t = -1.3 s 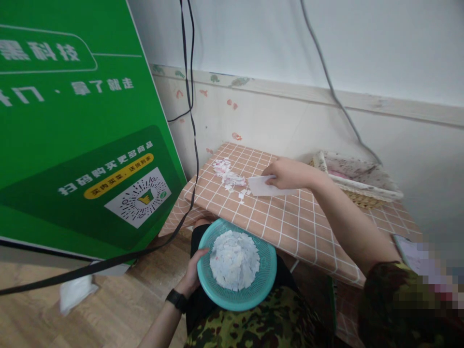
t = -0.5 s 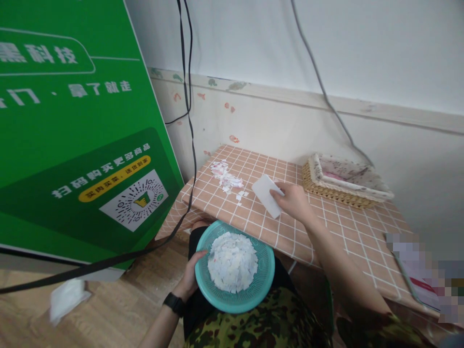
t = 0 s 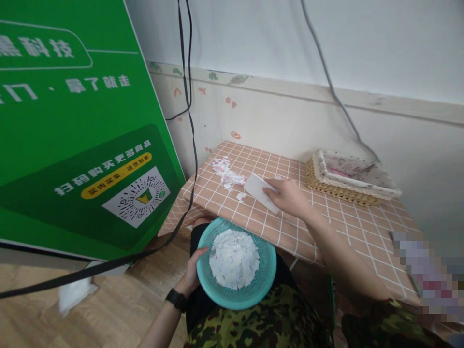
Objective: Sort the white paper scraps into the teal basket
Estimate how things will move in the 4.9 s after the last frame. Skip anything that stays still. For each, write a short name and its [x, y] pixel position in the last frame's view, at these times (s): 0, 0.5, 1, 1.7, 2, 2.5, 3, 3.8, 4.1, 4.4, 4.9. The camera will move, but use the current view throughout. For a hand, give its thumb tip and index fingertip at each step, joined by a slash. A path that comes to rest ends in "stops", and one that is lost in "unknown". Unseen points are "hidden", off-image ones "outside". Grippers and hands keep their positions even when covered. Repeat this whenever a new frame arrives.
white scraper card: [262, 193] [268, 205] [269, 202] [263, 210] [259, 207] [257, 208] [262, 213] [271, 198] [255, 191] [248, 194] [242, 202]
small clump of white paper scraps: [241, 196] [241, 196] [241, 196] [241, 196] [241, 196] [241, 196] [241, 196] [241, 196] [241, 196] [240, 200] [235, 208]
left hand: [208, 248]/[215, 249] [209, 248]/[215, 248] [210, 249]/[213, 249] [209, 249]/[213, 250] [209, 249]/[213, 250] [209, 249]/[213, 250] [209, 249]/[214, 249] [209, 249]/[212, 250] [209, 249]/[213, 249] [203, 249]/[206, 250] [199, 242]/[203, 242]
right hand: [268, 189]/[264, 190] [271, 198]/[267, 199] [275, 197]/[269, 199] [270, 203]/[264, 201] [265, 200]/[260, 201] [265, 201]/[262, 204] [270, 206]/[265, 205] [276, 193]/[274, 194] [264, 192]/[258, 187] [259, 198]/[251, 190] [255, 207]/[247, 199]

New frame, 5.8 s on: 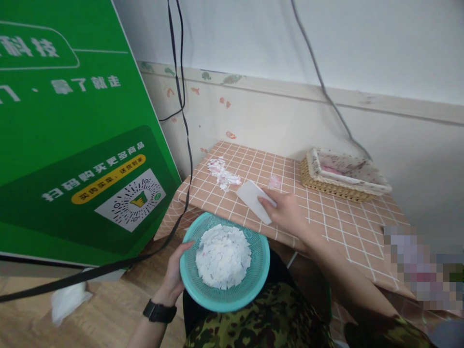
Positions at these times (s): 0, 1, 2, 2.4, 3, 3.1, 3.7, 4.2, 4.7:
white scraper card: [254, 201] [223, 180] [255, 191] [255, 190] [260, 187] stops
left hand: [196, 244]/[199, 243] [200, 249]/[207, 248] stops
right hand: [262, 199]/[257, 193] [234, 176]/[228, 177] [263, 186]/[256, 187] [264, 186]/[258, 187] [269, 182]/[265, 184] [269, 183]/[263, 184] [267, 184]/[265, 187] [269, 186]/[267, 190] [268, 185]/[263, 185]

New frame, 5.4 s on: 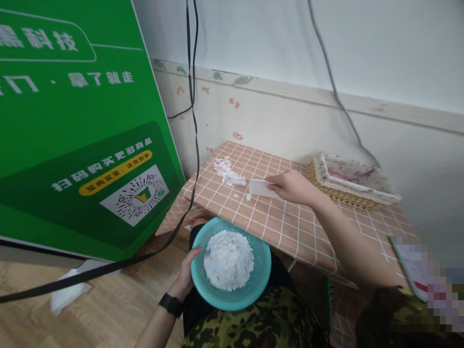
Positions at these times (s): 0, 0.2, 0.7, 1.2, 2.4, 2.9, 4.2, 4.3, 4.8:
white scraper card: [262, 189] [263, 185] [261, 191] [261, 201] [256, 214] [251, 208] [244, 228] [247, 221] [246, 195]
small clump of white paper scraps: [249, 196] [249, 196] [249, 196] [247, 201] [242, 216] hidden hidden hidden hidden
right hand: [271, 185]/[271, 189] [273, 183]/[274, 188] [272, 190]/[269, 190] [273, 203]/[268, 201] [271, 219]/[264, 219] [265, 213]/[258, 209] [261, 234]/[257, 231] [261, 225]/[256, 222] [257, 198]/[254, 197]

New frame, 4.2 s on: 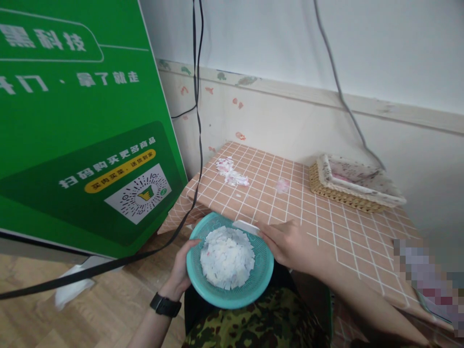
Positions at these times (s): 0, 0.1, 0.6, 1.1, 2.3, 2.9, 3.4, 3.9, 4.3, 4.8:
white scraper card: [247, 228] [250, 221] [249, 195] [241, 191] [251, 193] [254, 191] [252, 191] [255, 196] [261, 205] [252, 218]
right hand: [264, 234]/[260, 231] [264, 225]/[259, 222] [260, 199]/[257, 197] [254, 194]/[249, 191] [260, 189]/[257, 191] [265, 188]/[261, 190] [266, 186]/[254, 187] [271, 194]/[262, 195] [275, 206]/[266, 204] [264, 226]/[258, 219]

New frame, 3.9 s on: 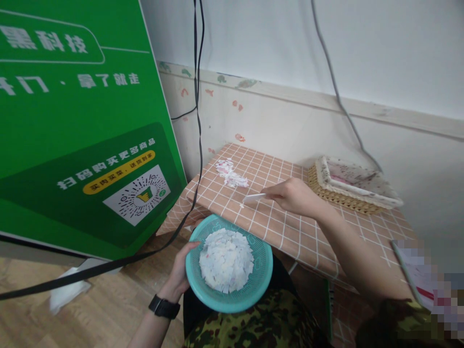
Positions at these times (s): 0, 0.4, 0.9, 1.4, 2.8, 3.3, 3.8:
white scraper card: [254, 198] [261, 207] [252, 219] [261, 191] [236, 204] [291, 187] [286, 178]
right hand: [270, 196]/[261, 197] [274, 208]/[265, 206] [263, 228]/[257, 221] [274, 199]/[270, 196] [244, 198]/[238, 186] [299, 182]/[298, 172] [295, 180]/[294, 184]

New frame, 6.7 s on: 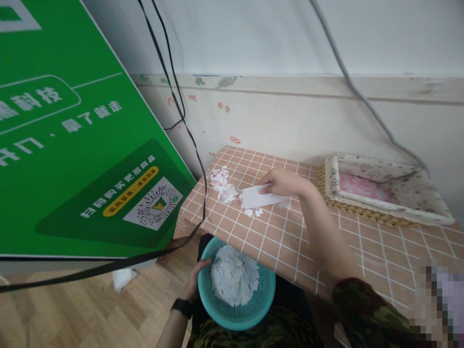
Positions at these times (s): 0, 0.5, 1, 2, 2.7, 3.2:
white scraper card: [261, 197] [264, 199] [262, 202] [266, 202] [269, 205] [269, 206]
right hand: [265, 191]/[261, 193] [265, 194]/[260, 195] [266, 194]/[260, 194] [273, 197]/[267, 197] [275, 202]/[269, 202] [276, 202]/[274, 204]

